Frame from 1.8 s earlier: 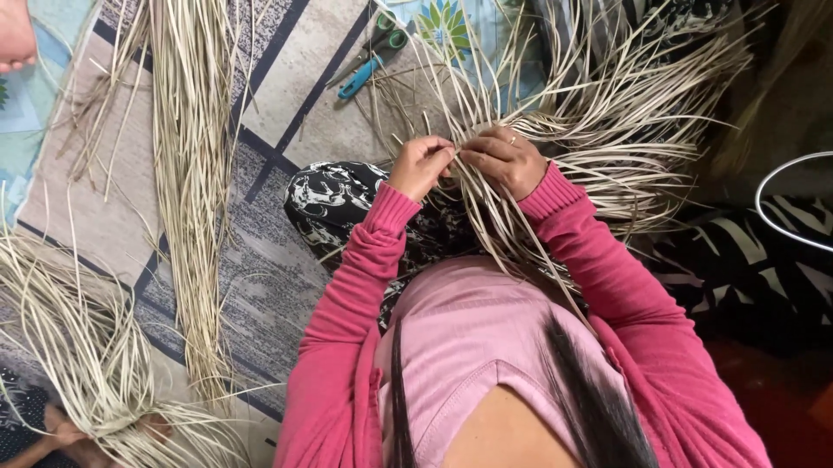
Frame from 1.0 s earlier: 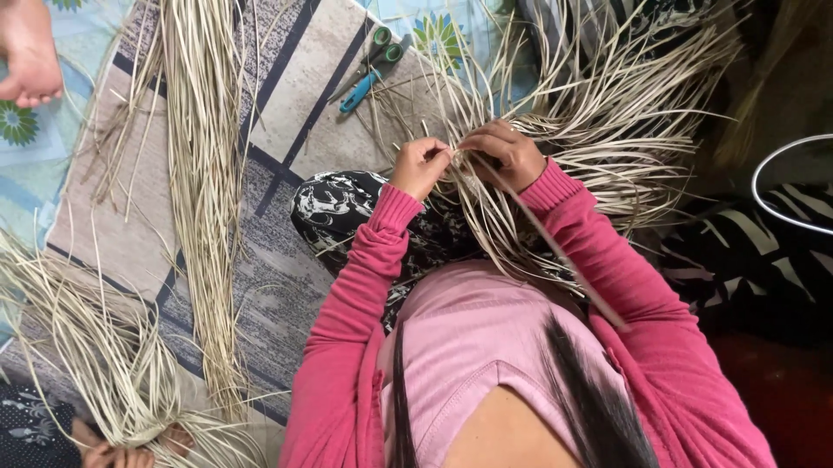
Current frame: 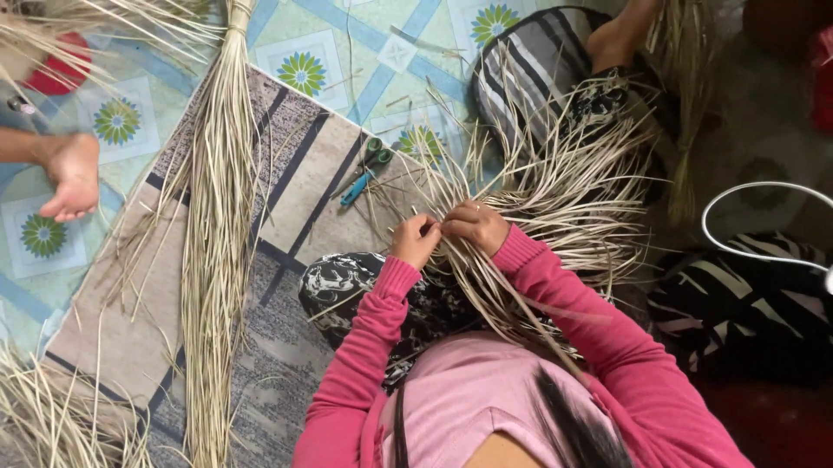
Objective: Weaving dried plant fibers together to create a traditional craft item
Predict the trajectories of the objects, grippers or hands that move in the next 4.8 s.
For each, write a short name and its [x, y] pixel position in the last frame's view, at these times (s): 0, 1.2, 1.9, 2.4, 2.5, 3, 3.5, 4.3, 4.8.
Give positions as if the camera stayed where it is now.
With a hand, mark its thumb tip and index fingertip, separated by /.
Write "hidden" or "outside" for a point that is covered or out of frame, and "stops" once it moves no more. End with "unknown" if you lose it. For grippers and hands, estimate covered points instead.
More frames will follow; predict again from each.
partly woven straw piece with loose fibers: [501, 221] [488, 218] [473, 217] [475, 217] [473, 217] [473, 213] [473, 213] [478, 219] [478, 224]
left hand: [439, 227]/[440, 227] [429, 227]/[432, 230] [422, 233]/[424, 229] [421, 229]/[423, 227] [423, 229]/[424, 228] [423, 227]/[423, 223] [418, 225]/[422, 228] [424, 223]/[425, 230] [428, 231]/[421, 239]
right hand: [446, 234]/[447, 230] [436, 240]/[435, 233] [427, 221]/[428, 217] [426, 228]/[426, 217] [427, 223]/[427, 215] [423, 221]/[425, 212] [427, 233]/[429, 230] [428, 217]/[435, 217] [430, 216]/[426, 211]

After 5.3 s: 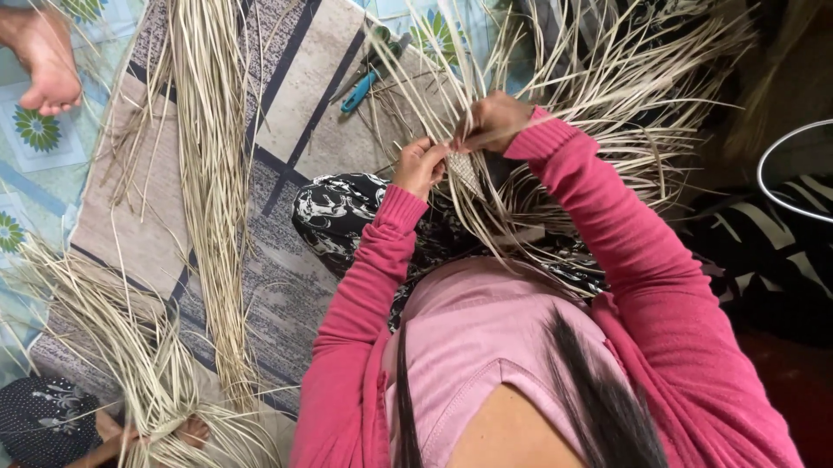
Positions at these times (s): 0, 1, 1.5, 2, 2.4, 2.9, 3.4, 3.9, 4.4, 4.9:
partly woven straw piece with loose fibers: [513, 146] [517, 147] [516, 141] [512, 139] [516, 144] [517, 140] [520, 144] [534, 154] [522, 131] [528, 136]
left hand: [448, 147]/[442, 154] [458, 145]/[460, 142] [458, 141]/[454, 143] [461, 141]/[457, 140] [470, 150]/[464, 144] [465, 139]/[465, 146] [472, 126]/[460, 145] [470, 121]/[461, 135] [457, 98]/[435, 119] [459, 108]/[450, 121]
right hand: [461, 144]/[458, 140] [466, 134]/[459, 127] [461, 174]/[468, 172] [455, 114]/[463, 120] [468, 100]/[464, 92] [493, 195]/[496, 198] [489, 197]/[504, 206] [631, 273]/[627, 281] [668, 318]/[643, 311] [673, 257]/[657, 263]

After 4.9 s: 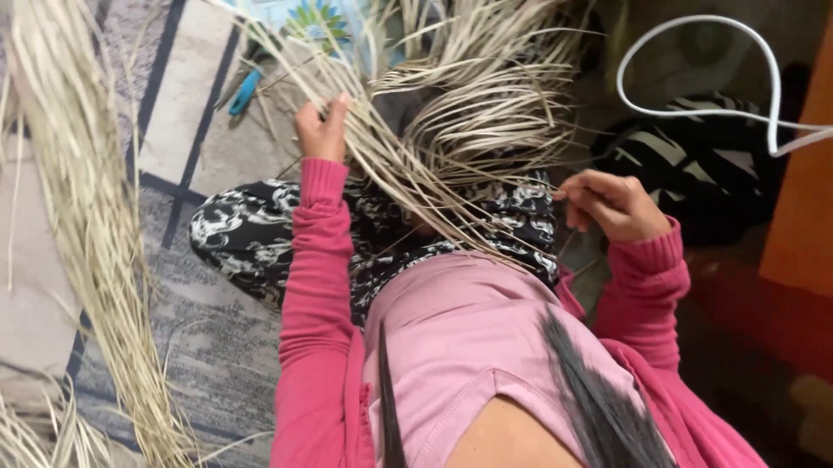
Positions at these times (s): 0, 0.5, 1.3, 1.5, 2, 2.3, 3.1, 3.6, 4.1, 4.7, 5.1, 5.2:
partly woven straw piece with loose fibers: [419, 110] [424, 112] [410, 88] [410, 88] [410, 88] [410, 88] [384, 94] [401, 94] [406, 96] [400, 102] [389, 108] [388, 106]
left hand: [343, 96]/[338, 112] [341, 99]/[337, 112] [510, 186]/[505, 179] [508, 189]/[505, 187] [487, 191]/[493, 183] [544, 246]/[547, 230] [319, 114]/[318, 120] [334, 103]/[336, 109] [342, 104]/[339, 118] [324, 114]/[320, 129] [310, 127]/[306, 138] [307, 128]/[303, 139]
right hand: [575, 193]/[563, 203] [565, 158]/[555, 167] [531, 181]/[527, 183] [532, 196]/[520, 197] [512, 181]/[500, 188] [576, 155]/[560, 127] [342, 134]/[343, 112] [365, 95]/[353, 91] [356, 88]/[359, 87] [352, 107]/[352, 110] [314, 138]/[320, 133] [313, 145]/[296, 142]

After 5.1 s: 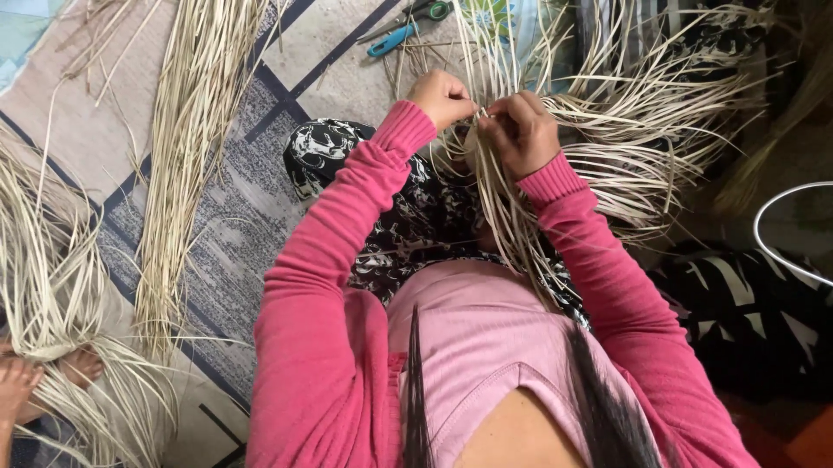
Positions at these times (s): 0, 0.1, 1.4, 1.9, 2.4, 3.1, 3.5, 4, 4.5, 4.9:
partly woven straw piece with loose fibers: [536, 130] [537, 128] [553, 141] [552, 147] [546, 152] [547, 144] [548, 148] [542, 146] [542, 148] [541, 153]
left hand: [472, 107]/[464, 114] [468, 107]/[463, 114] [502, 90]/[487, 112] [509, 103]/[502, 112] [506, 108]/[491, 129] [507, 110]/[491, 119] [529, 117]/[495, 87] [440, 11]/[482, 55] [513, 127]/[480, 140] [478, 126]/[478, 125]
right hand: [485, 117]/[494, 116] [480, 122]/[469, 111] [518, 236]/[522, 246] [526, 208]/[532, 179] [506, 219]/[503, 173] [506, 178]/[512, 180] [504, 194]/[518, 198] [507, 211]/[512, 198] stops

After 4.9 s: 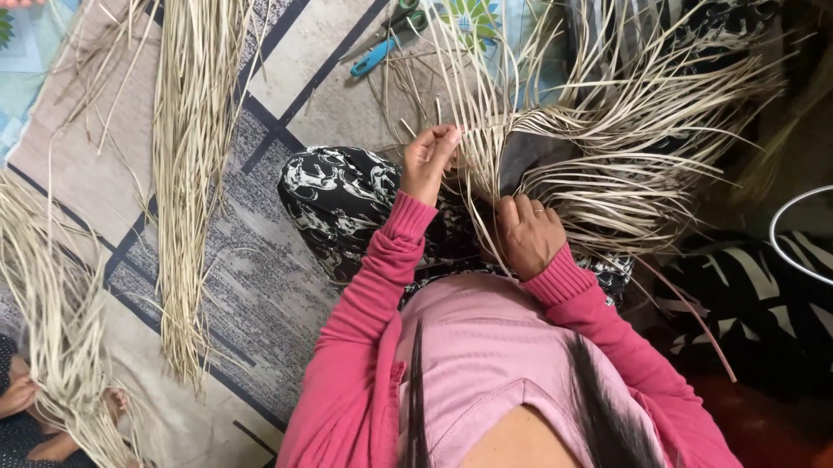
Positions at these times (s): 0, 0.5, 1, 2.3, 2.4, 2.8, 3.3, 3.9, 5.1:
left hand: [458, 135]/[459, 133] [493, 119]/[482, 121] [486, 111]/[478, 113] [453, 100]/[459, 107] [450, 89]/[460, 107] [502, 94]/[466, 136] [510, 131]/[471, 126] [498, 130]/[489, 118] [506, 117]/[462, 93]
right hand: [498, 215]/[507, 207] [499, 215]/[505, 205] [505, 249]/[510, 222] [473, 233]/[491, 171] [463, 265]/[441, 212] [509, 275]/[504, 255] [526, 137]/[523, 128] [494, 122]/[494, 118] [501, 121]/[504, 115]

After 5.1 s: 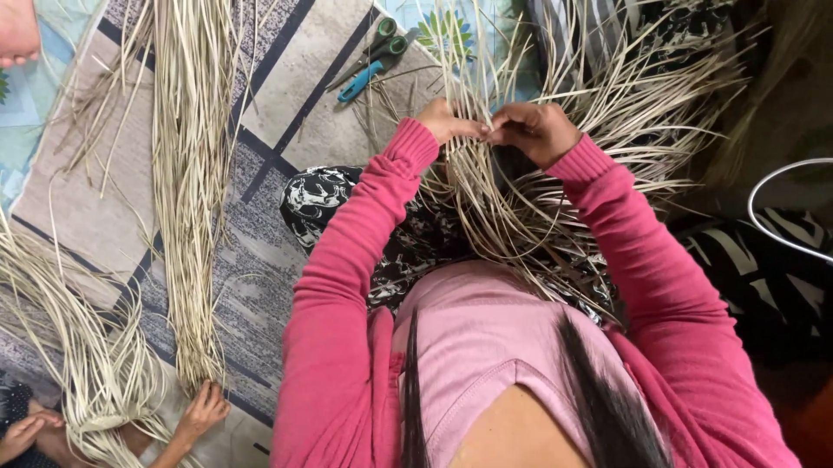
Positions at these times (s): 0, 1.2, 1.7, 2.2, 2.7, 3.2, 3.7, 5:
partly woven straw piece with loose fibers: [527, 146] [537, 159] [530, 152] [522, 139] [527, 142] [520, 139] [514, 141] [523, 151]
left hand: [497, 131]/[452, 109] [461, 147]/[456, 143] [460, 150]/[461, 157] [459, 148]/[462, 153] [461, 147]/[463, 156] [460, 142]/[464, 151] [452, 147]/[453, 156] [458, 150]/[463, 150]
right hand: [491, 137]/[494, 131] [538, 277]/[530, 258] [516, 164]/[520, 156] [477, 173]/[490, 167] [497, 163]/[494, 149] [479, 183]/[486, 181] [543, 143]/[548, 128] [466, 155]/[467, 149]

